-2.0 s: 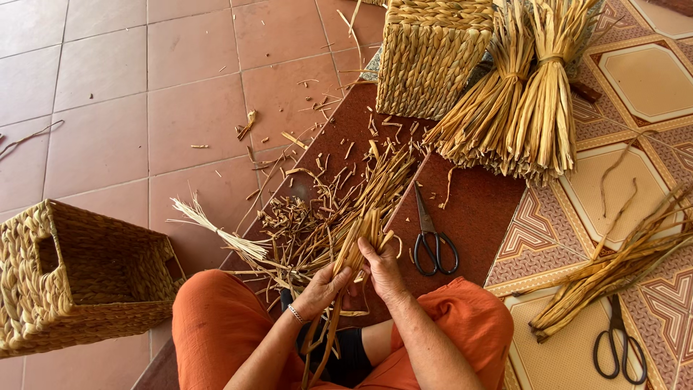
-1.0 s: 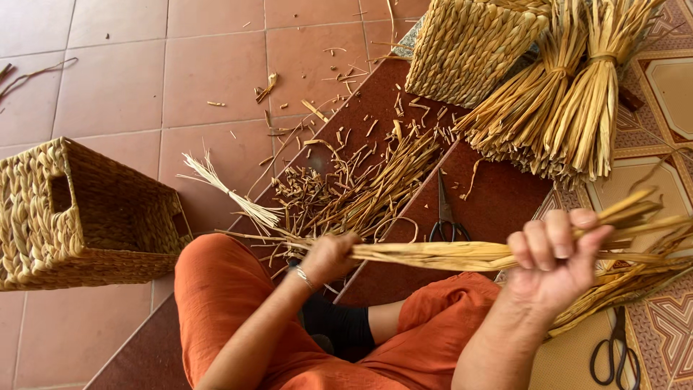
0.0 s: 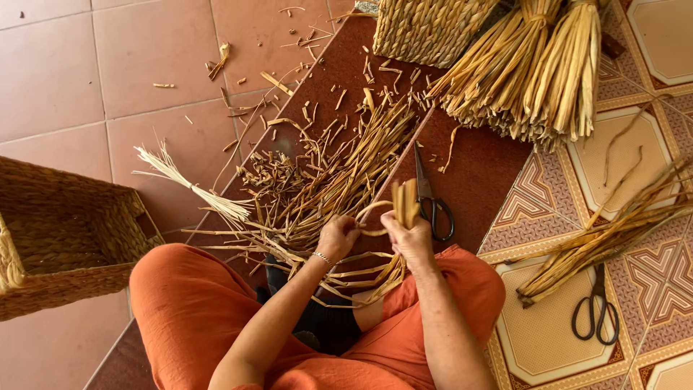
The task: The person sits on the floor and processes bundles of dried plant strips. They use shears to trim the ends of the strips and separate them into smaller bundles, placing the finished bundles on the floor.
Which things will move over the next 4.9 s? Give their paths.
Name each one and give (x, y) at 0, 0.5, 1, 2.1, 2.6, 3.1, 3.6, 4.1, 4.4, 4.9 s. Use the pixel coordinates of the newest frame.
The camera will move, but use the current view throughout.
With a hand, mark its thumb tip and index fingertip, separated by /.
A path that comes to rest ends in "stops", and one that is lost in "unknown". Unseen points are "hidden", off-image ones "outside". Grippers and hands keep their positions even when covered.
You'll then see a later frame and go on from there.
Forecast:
bundle of dried plant strips: (401, 244) (380, 234) (370, 233) (374, 236) (390, 237) (370, 247) (369, 236) (357, 236) (356, 244) (373, 241)
single dried plant strip: (370, 207) (356, 218) (347, 215) (348, 214) (343, 202) (285, 222) hidden hidden hidden hidden
left hand: (364, 226)/(357, 215) (350, 230)/(349, 220) (338, 224)/(337, 220) (341, 225)/(340, 217) (273, 186)/(286, 191) (158, 166)/(180, 162) (279, 185)/(291, 180) (347, 200)/(345, 182) (364, 199)/(370, 192) (343, 176)/(349, 161)
right hand: (385, 220)/(386, 220) (359, 224)/(359, 219) (348, 219)/(351, 211) (365, 214)/(364, 216) (394, 201)/(390, 208) (350, 241)/(351, 246) (360, 216)/(349, 210) (345, 222)/(340, 218) (337, 239)/(336, 230) (368, 213)/(364, 203)

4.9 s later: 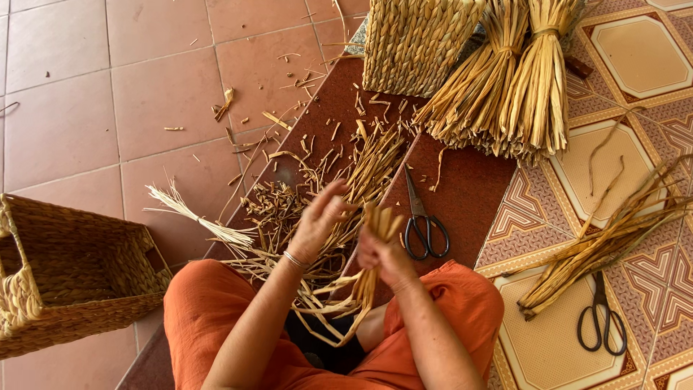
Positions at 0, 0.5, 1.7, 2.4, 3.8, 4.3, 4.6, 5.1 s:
bundle of dried plant strips: (371, 260) (402, 266) (367, 256) (373, 246) (359, 261) (346, 259) (334, 266) (319, 247)
left hand: (339, 200)/(344, 185) (353, 234)/(349, 221) (332, 237)/(337, 231) (334, 283)/(336, 259) (346, 237)/(347, 223) (344, 241)/(354, 230) (345, 250)/(355, 227) (318, 228)/(325, 203)
right hand: (365, 234)/(361, 224) (406, 226)/(392, 232) (365, 218)/(351, 219) (392, 207)/(377, 203) (356, 236)/(351, 225) (339, 248)/(333, 231) (320, 268)/(319, 236) (311, 268)/(315, 264)

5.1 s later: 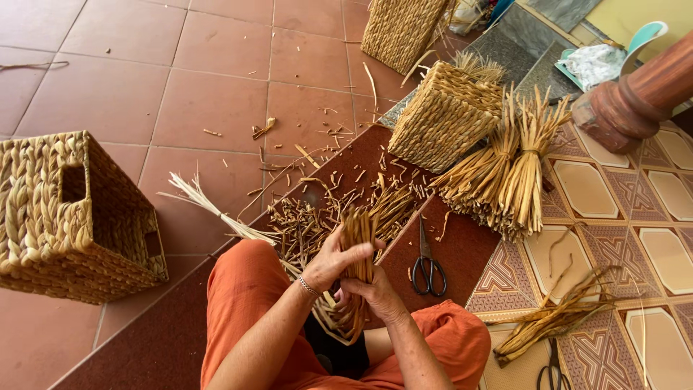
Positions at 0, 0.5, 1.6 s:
bundle of dried plant strips: (355, 265) (350, 250) (349, 267)
left hand: (366, 247)/(369, 231) (363, 244)/(364, 233) (361, 265)/(364, 262)
right hand: (343, 282)/(342, 282) (360, 277)/(369, 252) (399, 254)/(398, 246)

